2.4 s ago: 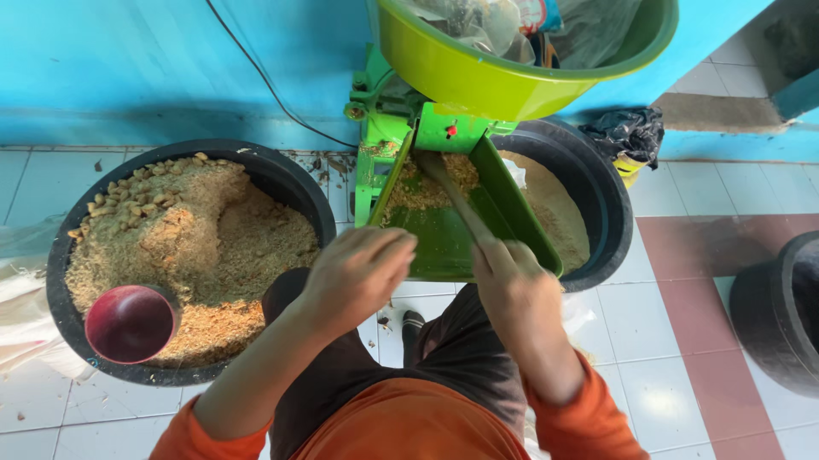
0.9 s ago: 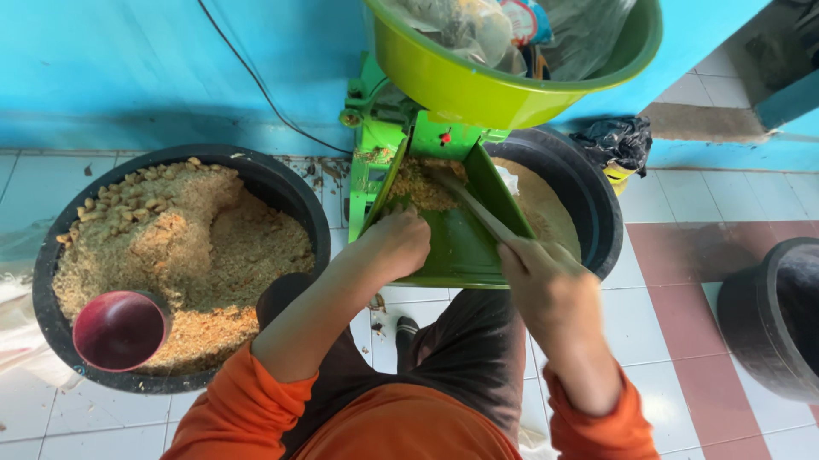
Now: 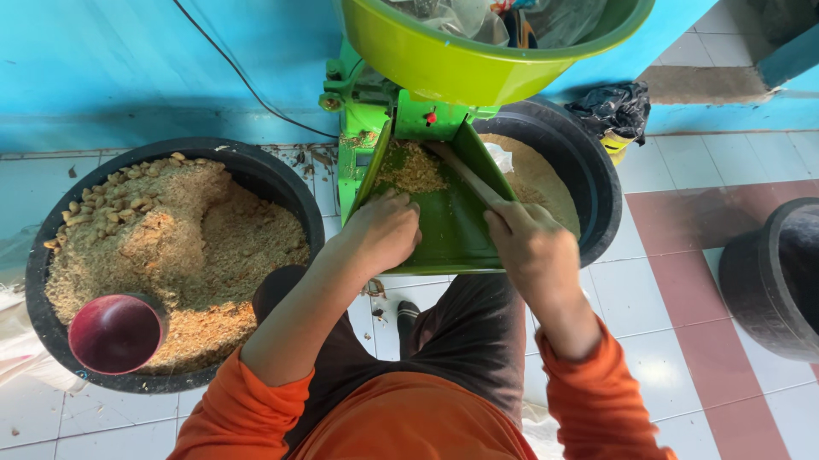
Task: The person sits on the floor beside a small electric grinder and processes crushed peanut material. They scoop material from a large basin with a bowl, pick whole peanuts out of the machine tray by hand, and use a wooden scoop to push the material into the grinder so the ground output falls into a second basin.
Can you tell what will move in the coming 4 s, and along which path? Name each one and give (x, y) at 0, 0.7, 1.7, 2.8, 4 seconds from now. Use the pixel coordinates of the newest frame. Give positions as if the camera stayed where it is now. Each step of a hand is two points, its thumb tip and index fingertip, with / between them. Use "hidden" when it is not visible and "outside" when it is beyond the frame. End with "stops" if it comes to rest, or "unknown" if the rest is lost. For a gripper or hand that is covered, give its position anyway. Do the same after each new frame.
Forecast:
wooden spatula: (479, 187) (517, 221) (482, 187) (457, 152) hidden
black bowl with red inside: (116, 333) (116, 333) (116, 333) (116, 333) (159, 333)
left hand: (413, 234)/(404, 224) (412, 236)/(402, 221) (411, 230)/(407, 218) (362, 227)/(358, 195) (127, 331)/(75, 347)
right hand: (489, 213)/(497, 207) (565, 281)/(574, 272) (507, 217)/(515, 216) (547, 186)/(547, 173) (284, 267)/(292, 254)

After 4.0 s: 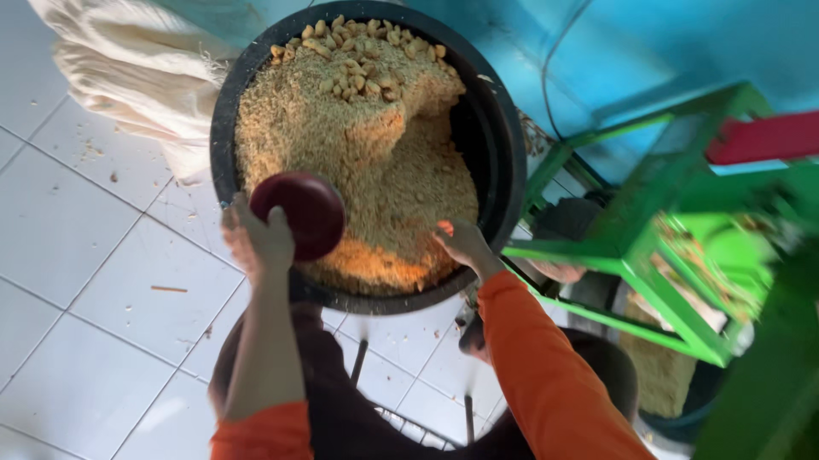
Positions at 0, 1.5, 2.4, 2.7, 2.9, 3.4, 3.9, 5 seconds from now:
black bowl with red inside: (298, 216) (433, 155) (427, 210) (441, 146) (432, 162) (436, 177) (441, 200) (451, 206)
left hand: (279, 199)/(228, 178) (391, 256)/(375, 231) (403, 262)/(391, 238) (407, 273)/(393, 248) (407, 278)/(393, 246) (409, 264)/(395, 235) (407, 258)/(395, 228) (455, 193)/(433, 144)
right hand: (428, 228)/(438, 218) (437, 177)/(427, 134) (439, 238)/(446, 197) (440, 175)/(416, 150) (428, 180)/(412, 148) (436, 192)/(428, 164) (447, 203)/(443, 176) (485, 190)/(464, 180)

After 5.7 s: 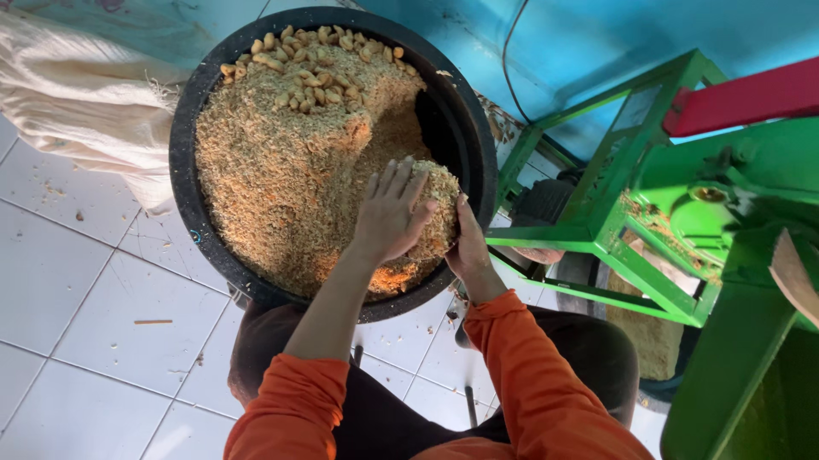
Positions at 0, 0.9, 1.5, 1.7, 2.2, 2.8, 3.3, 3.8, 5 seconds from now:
black bowl with red inside: (429, 211) (556, 329) (803, 378) (788, 378) (797, 381) outside outside (739, 341) (357, 314)
left hand: (440, 200)/(428, 158) (543, 427)/(515, 281) outside/(756, 286) (762, 309)/(719, 260) (720, 275)/(660, 234) (719, 287)/(666, 241) (740, 356)/outside (568, 263)/(627, 245) (312, 326)/(305, 306)
right hand: (463, 194)/(438, 187) (690, 325)/(602, 280) outside outside (725, 384)/outside (761, 421)/outside (784, 448)/outside outside (354, 158)/(354, 145)

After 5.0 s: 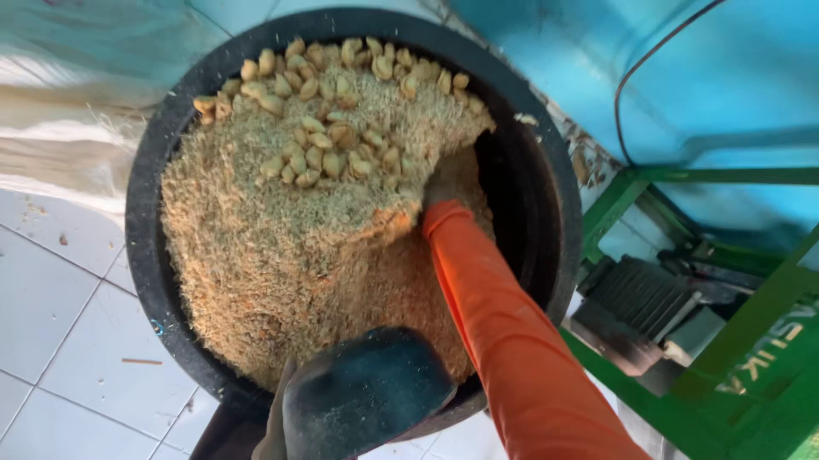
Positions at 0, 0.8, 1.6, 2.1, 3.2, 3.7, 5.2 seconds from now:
black bowl with red inside: (366, 394) (339, 381) (344, 389) (338, 358) (320, 345) (256, 239) (265, 266)
left hand: (309, 406)/(307, 374) (293, 401)/(281, 357) (294, 388)/(276, 351) (303, 394)/(279, 355) (287, 387)/(281, 364) (243, 286)/(228, 265) (236, 320)/(235, 298)
right hand: (391, 181)/(394, 162) (449, 184)/(462, 189) (425, 182)/(425, 163) (416, 242)/(409, 218) (399, 233)/(406, 214) (398, 327)/(387, 282) (429, 196)/(429, 183)

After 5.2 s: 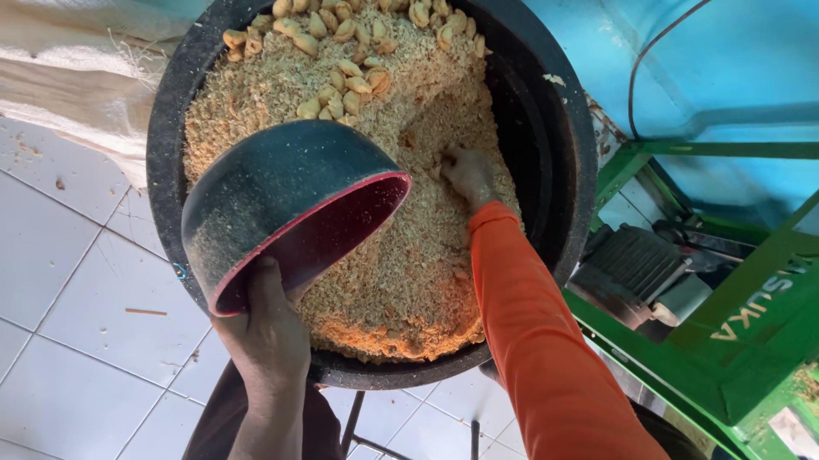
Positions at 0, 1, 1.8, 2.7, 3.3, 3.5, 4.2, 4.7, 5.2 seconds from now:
black bowl with red inside: (293, 215) (324, 180) (270, 201) (248, 238) (248, 225) (251, 222) (264, 215) (272, 204) (266, 209)
left hand: (266, 267)/(264, 246) (284, 237)/(295, 219) (254, 253)/(229, 226) (243, 278)/(212, 254) (238, 268)/(204, 243) (240, 263)/(216, 240) (246, 256)/(220, 226) (256, 249)/(247, 224) (250, 251)/(227, 222)
right hand: (437, 160)/(437, 147) (454, 232)/(448, 227) (466, 142)/(465, 123) (438, 215)/(434, 189) (420, 119)/(424, 115) (434, 122)/(434, 122) (454, 140)/(456, 137) (518, 68)/(515, 71) (461, 85)/(466, 85)

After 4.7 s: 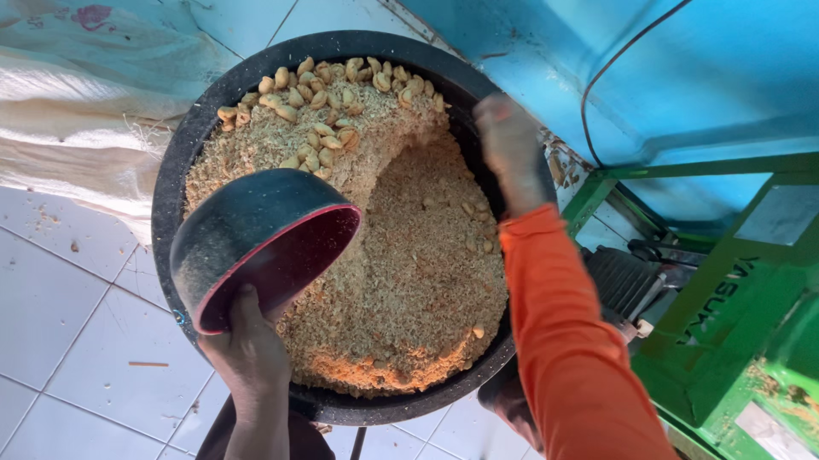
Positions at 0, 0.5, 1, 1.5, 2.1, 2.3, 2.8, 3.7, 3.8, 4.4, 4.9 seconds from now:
black bowl with red inside: (262, 248) (256, 253) (256, 251) (259, 249) (249, 249) (250, 252) (247, 249) (251, 249) (250, 249) (247, 246) (236, 258)
left hand: (247, 289)/(240, 268) (241, 292)/(221, 267) (241, 292)/(220, 266) (243, 291)/(225, 266) (237, 290)/(214, 263) (236, 291)/(211, 264) (237, 290)/(209, 264) (238, 291)/(208, 267) (238, 292)/(204, 271) (236, 290)/(198, 267) (229, 301)/(194, 276)
right hand: (483, 114)/(481, 116) (434, 132)/(440, 131) (412, 137)/(416, 132) (444, 143)/(446, 140) (414, 143)/(419, 136) (410, 133)/(415, 129) (500, 117)/(495, 114) (415, 136)/(419, 135) (422, 142)/(423, 142) (486, 149)/(488, 144) (430, 191)/(449, 200)

